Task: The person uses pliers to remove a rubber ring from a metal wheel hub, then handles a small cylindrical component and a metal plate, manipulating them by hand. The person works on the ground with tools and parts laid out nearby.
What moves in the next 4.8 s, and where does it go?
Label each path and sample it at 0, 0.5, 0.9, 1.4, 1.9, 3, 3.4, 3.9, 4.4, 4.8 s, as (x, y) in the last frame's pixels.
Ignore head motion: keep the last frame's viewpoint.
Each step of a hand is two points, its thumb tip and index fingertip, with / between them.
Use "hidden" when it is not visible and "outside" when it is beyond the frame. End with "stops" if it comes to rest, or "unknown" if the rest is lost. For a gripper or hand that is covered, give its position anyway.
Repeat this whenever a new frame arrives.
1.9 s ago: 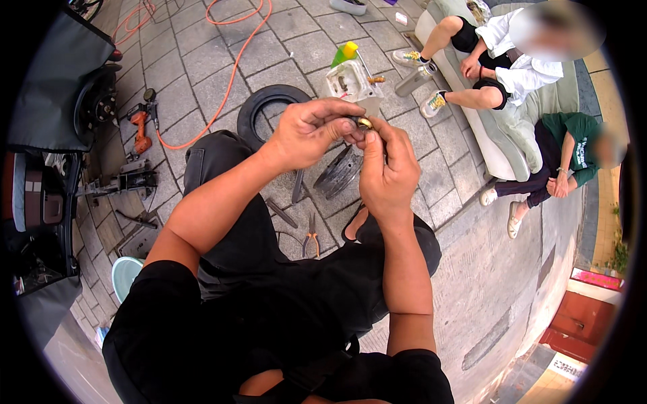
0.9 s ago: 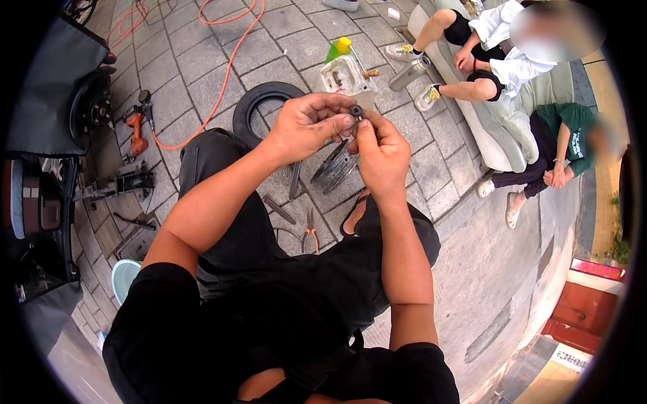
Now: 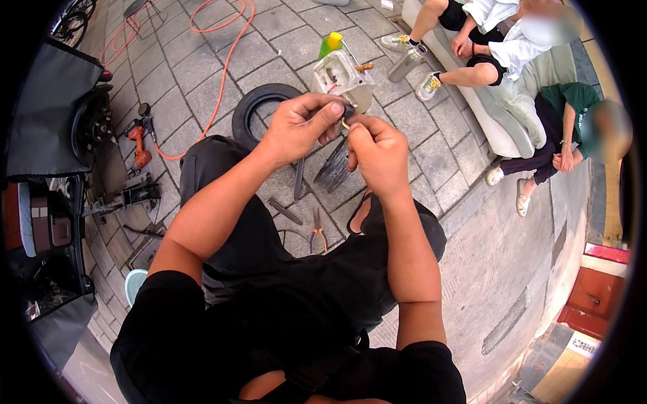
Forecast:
bent brass valve stem with black rubber base: (347, 116) (354, 119) (349, 123) (343, 126) (340, 133) stops
left hand: (337, 107)/(347, 107) (339, 110)/(349, 110) (338, 110)/(343, 115) (336, 110)/(342, 117) (342, 121)/(345, 125) (339, 115)/(344, 121) (338, 116)/(343, 122) (340, 128)/(341, 129) (341, 125)/(344, 126) (341, 120)/(345, 123)
right hand: (353, 127)/(345, 124) (367, 122)/(346, 123) (358, 122)/(346, 132) (353, 124)/(346, 121) (352, 134)/(350, 128) stops

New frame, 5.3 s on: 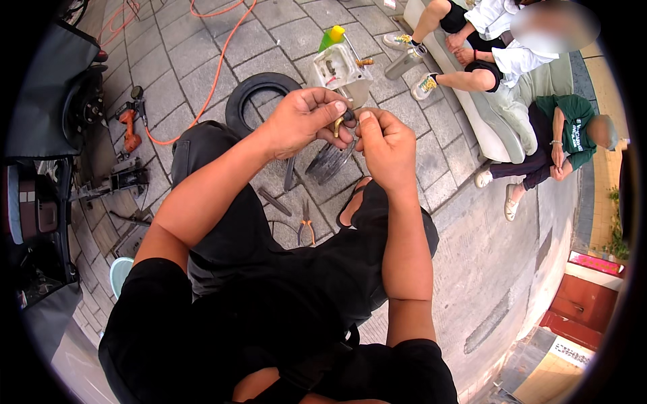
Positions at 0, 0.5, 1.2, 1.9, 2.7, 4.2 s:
bent brass valve stem with black rubber base: (344, 119) (343, 119) (350, 119) (357, 113) (332, 206) hidden
grey metal wheel hub: (330, 161) (330, 161) (330, 161) (330, 161) (333, 153) (330, 141)
left hand: (341, 105)/(350, 109) (340, 103)/(350, 111) (340, 102)/(349, 110) (341, 94)/(341, 100) (337, 146)/(325, 144) (286, 84)/(338, 105)
right hand: (365, 117)/(356, 118) (357, 118)/(351, 114) (359, 111)/(349, 116) (361, 115)/(361, 118) (333, 207)/(335, 207) (340, 158)/(342, 135)

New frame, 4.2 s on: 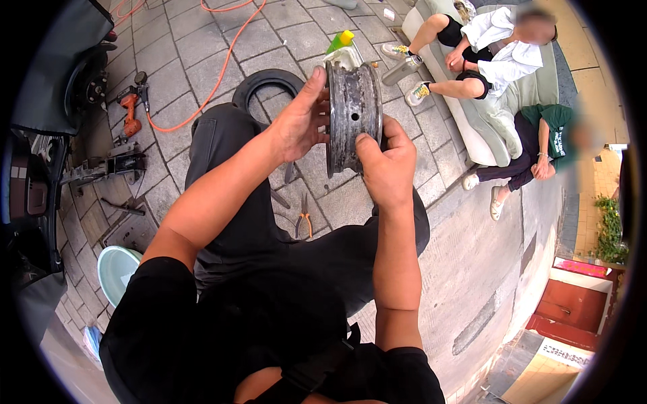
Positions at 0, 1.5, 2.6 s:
grey metal wheel hub: (354, 118) (360, 102) (351, 76)
left hand: (316, 68)/(354, 93) (333, 99)/(369, 59) (339, 80)/(349, 49)
right hand: (360, 134)/(360, 117) (391, 105)/(380, 94) (360, 104)/(366, 78)

